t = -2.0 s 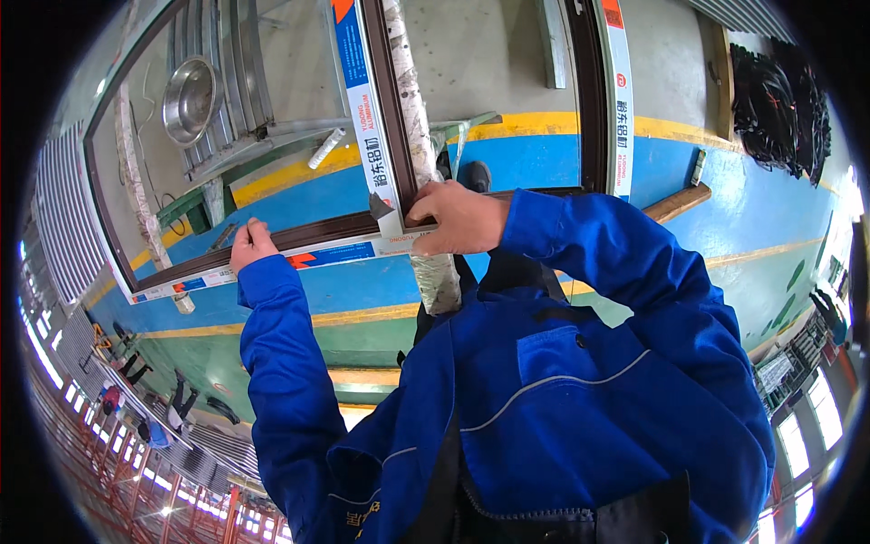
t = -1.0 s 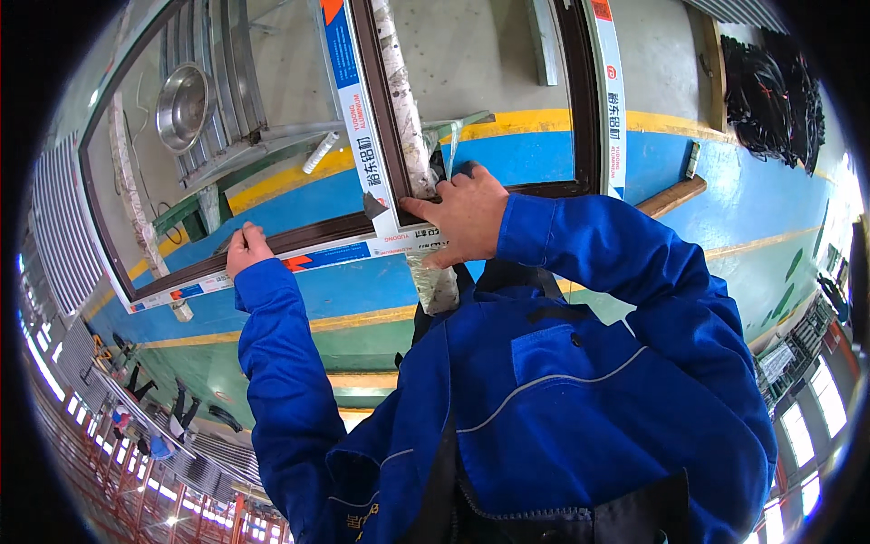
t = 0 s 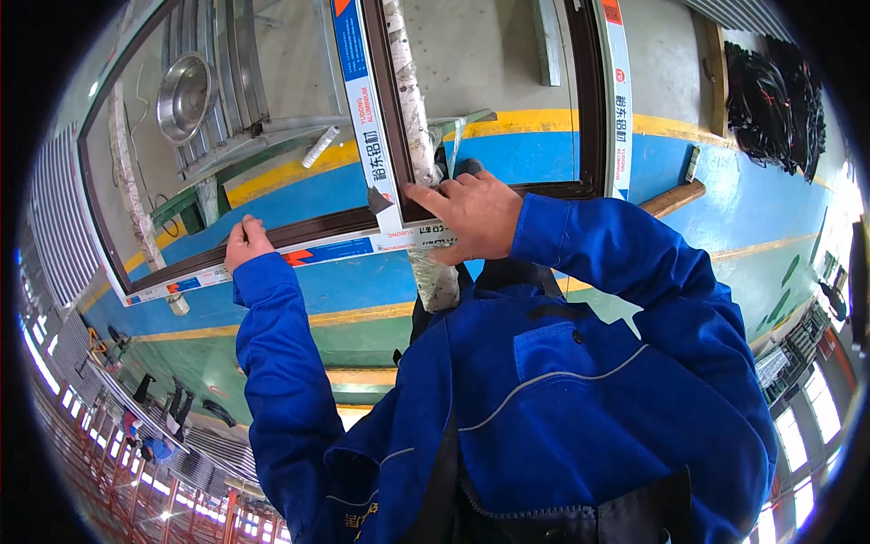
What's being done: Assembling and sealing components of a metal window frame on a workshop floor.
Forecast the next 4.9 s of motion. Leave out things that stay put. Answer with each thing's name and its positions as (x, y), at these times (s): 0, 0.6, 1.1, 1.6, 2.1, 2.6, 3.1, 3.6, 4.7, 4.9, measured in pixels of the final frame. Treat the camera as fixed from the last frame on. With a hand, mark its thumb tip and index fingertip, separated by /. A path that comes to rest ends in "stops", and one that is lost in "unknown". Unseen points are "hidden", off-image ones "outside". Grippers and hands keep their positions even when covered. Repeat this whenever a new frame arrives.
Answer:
right hand: (442, 255)/(418, 197) (441, 257)/(416, 194) (438, 254)/(410, 198) (447, 255)/(415, 211) (483, 230)/(462, 170) (499, 104)/(505, 45) (510, 74)/(507, 22) (436, 50)/(436, 1) (411, 16)/(427, 1) (408, 44)/(422, 28)

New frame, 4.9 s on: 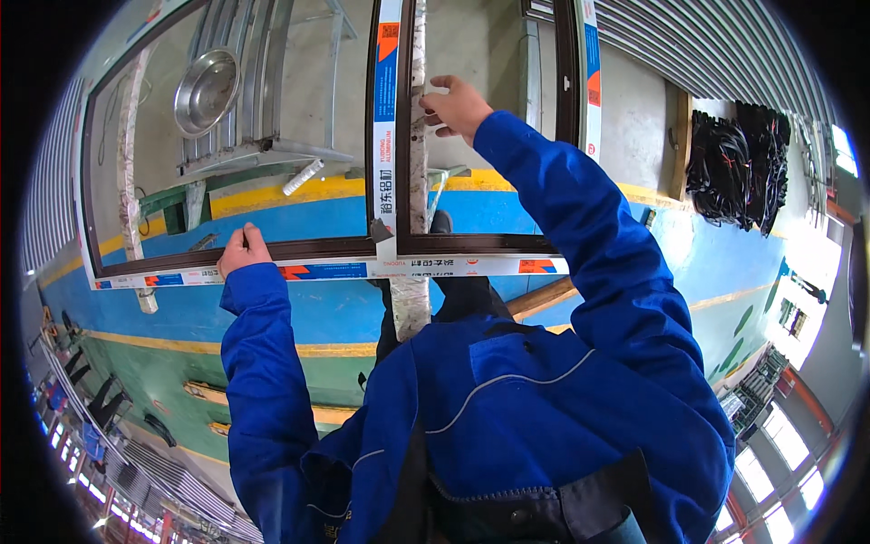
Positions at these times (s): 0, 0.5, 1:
right hand: (424, 98)/(435, 84) (446, 124)/(438, 125) (468, 195)/(465, 183)

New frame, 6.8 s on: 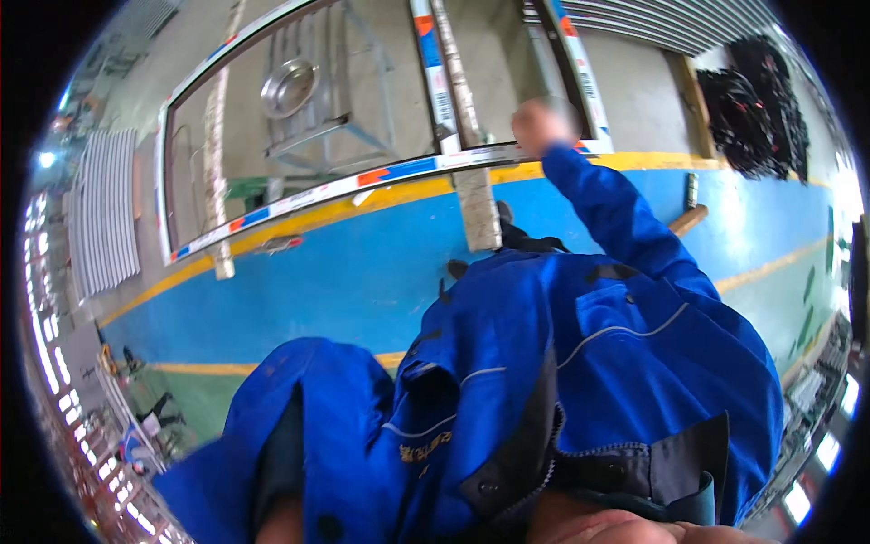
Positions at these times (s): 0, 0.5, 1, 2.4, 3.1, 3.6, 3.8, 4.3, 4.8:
right hand: (514, 118)/(524, 116) (516, 117)/(525, 116) (521, 120)/(527, 119) (484, 105)/(481, 96) (576, 49)/(582, 31) (572, 53)/(575, 38) (569, 52)/(573, 36) (544, 60)/(548, 45) (570, 96)/(576, 84)

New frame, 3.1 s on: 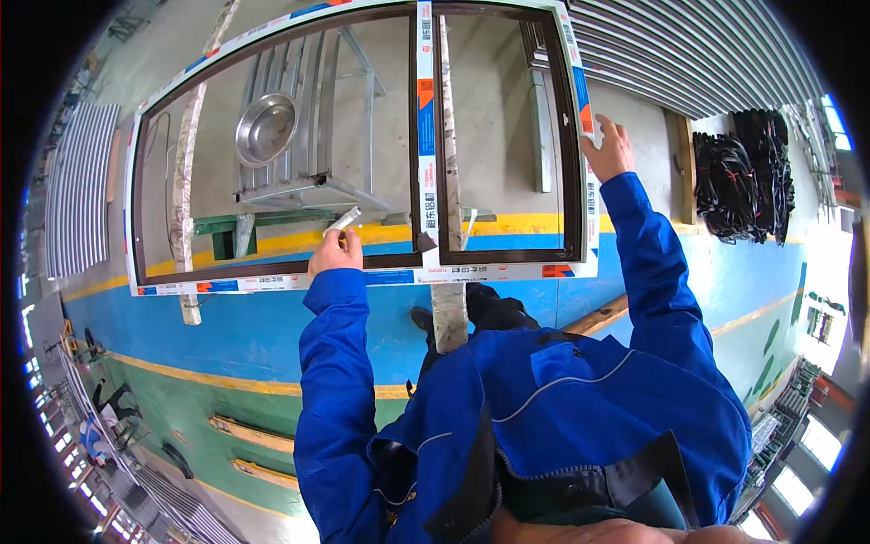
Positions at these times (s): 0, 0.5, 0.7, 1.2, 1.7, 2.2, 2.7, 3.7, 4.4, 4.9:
left hand: (350, 231)/(343, 238) (349, 233)/(343, 240) (350, 233)/(344, 240) (350, 233)/(344, 239) (351, 229)/(343, 234) (353, 217)/(344, 223) (347, 215)/(336, 219) (415, 175)/(394, 173) stops
right hand: (582, 140)/(594, 117) (576, 140)/(583, 121) (573, 140)/(582, 118) (546, 154)/(554, 133) (564, 207)/(573, 187) (591, 304)/(604, 284) (618, 277)/(626, 260) (628, 265)/(631, 255) (618, 267)/(621, 255) (617, 257)/(619, 245)

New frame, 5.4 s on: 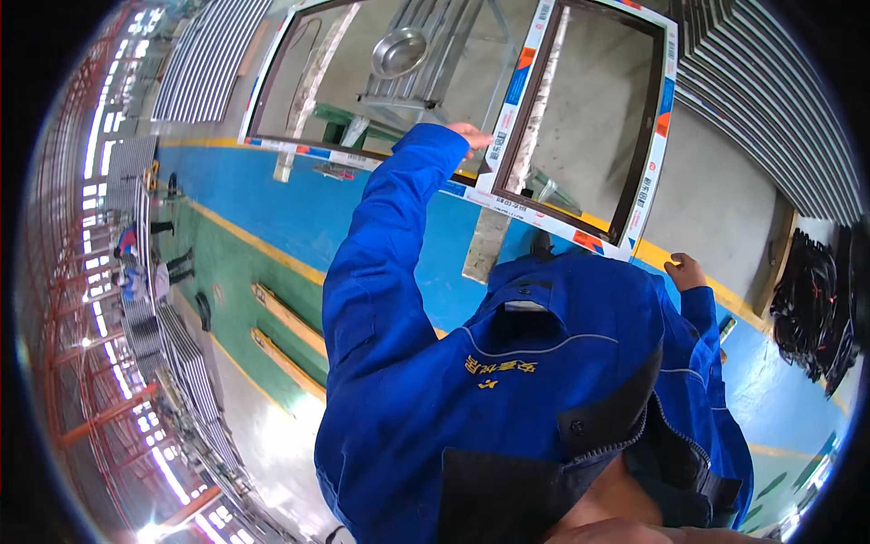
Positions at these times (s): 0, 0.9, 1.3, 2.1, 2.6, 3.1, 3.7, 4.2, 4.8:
aluminium window frame with printed protective tape: (459, 71) (459, 71) (459, 71) (459, 71) (470, 67) (464, 72) (375, 107) (437, 80) (443, 74)
left hand: (494, 138)/(484, 143) (502, 169)/(493, 155) (500, 170)/(491, 157) (495, 207)/(486, 200) (482, 317)/(477, 318) (455, 335)/(450, 336) (415, 281)/(409, 277) (397, 140)/(390, 148) (396, 149)/(392, 160)
right hand: (666, 265)/(673, 256) (663, 271)/(671, 263) (661, 270)/(668, 263) (658, 266)/(664, 258) (629, 208)/(643, 190) (645, 215)/(657, 198) (560, 241)/(573, 206) (487, 136)/(482, 101) (408, 69)/(407, 69)

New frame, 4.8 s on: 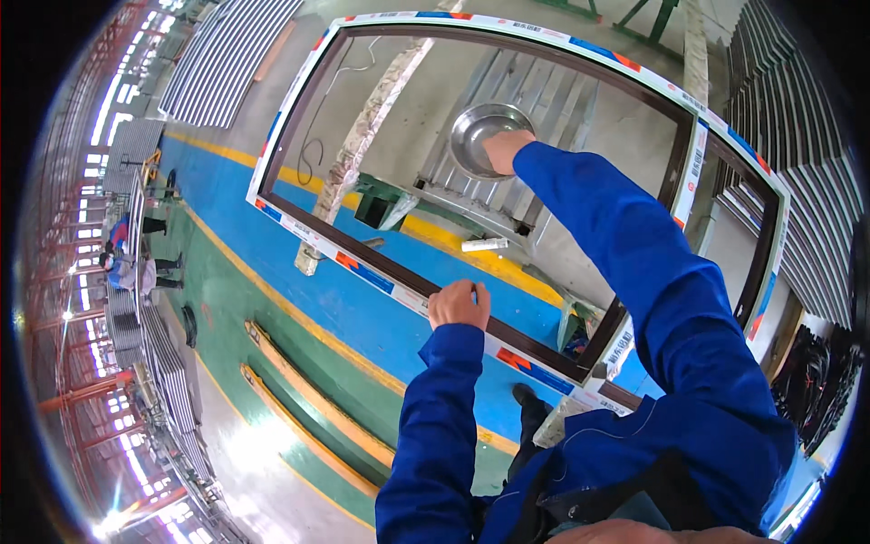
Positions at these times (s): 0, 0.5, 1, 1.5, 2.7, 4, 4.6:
left hand: (479, 285)/(471, 296) (473, 286)/(468, 296) (473, 287)/(468, 297) (470, 288)/(467, 297) (469, 291)/(465, 295) (455, 287)/(447, 296) (441, 289)/(431, 300)
right hand: (499, 160)/(494, 157) (519, 150)/(518, 147) (708, 128)/(689, 116) (703, 119)/(692, 113) (711, 122)/(683, 116) (692, 165)/(691, 140) (687, 155)/(683, 121)

